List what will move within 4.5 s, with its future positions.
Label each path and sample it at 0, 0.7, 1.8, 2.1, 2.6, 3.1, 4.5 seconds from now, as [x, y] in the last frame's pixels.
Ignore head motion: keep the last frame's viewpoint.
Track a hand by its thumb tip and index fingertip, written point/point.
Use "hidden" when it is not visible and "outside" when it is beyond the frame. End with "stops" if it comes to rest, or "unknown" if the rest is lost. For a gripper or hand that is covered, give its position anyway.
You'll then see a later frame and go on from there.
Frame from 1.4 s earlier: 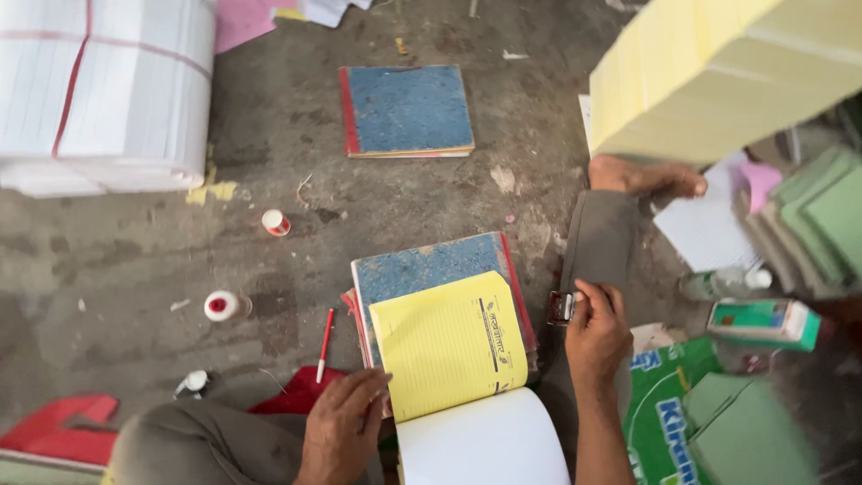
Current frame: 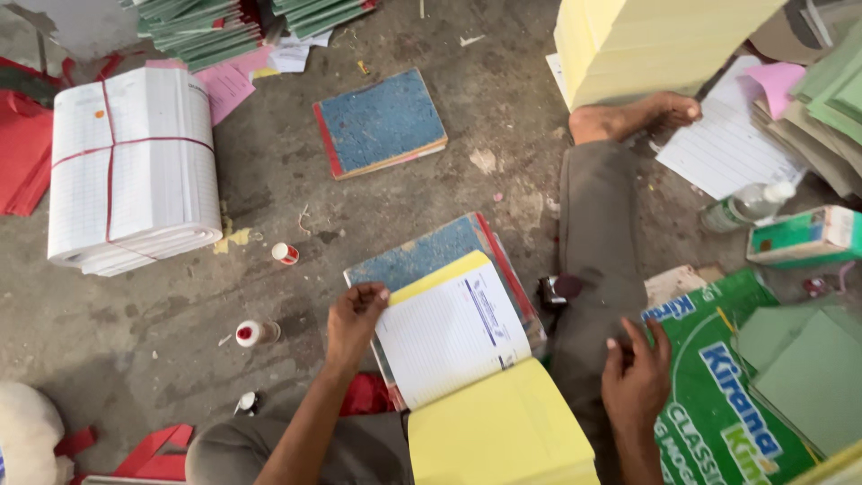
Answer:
left hand: [387, 294]/[384, 287] [387, 311]/[377, 293] [391, 313]/[381, 296] [387, 328]/[363, 295] [444, 470]/[453, 461] [443, 477]/[448, 466] outside/[449, 477]
right hand: [612, 341]/[626, 320] [608, 323]/[613, 311] [604, 326]/[609, 314] [604, 336]/[610, 320] [604, 343]/[610, 328] stops

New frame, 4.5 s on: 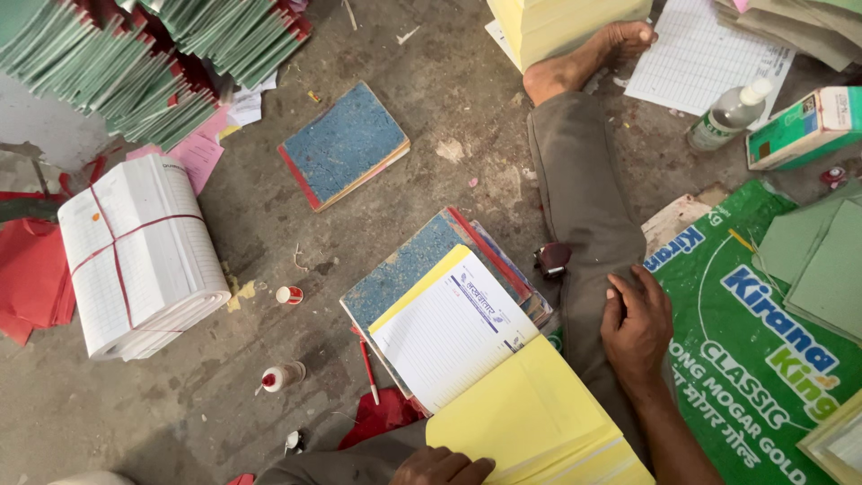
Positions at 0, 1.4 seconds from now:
left hand: [484, 477]/[485, 462] [453, 436]/[457, 410]

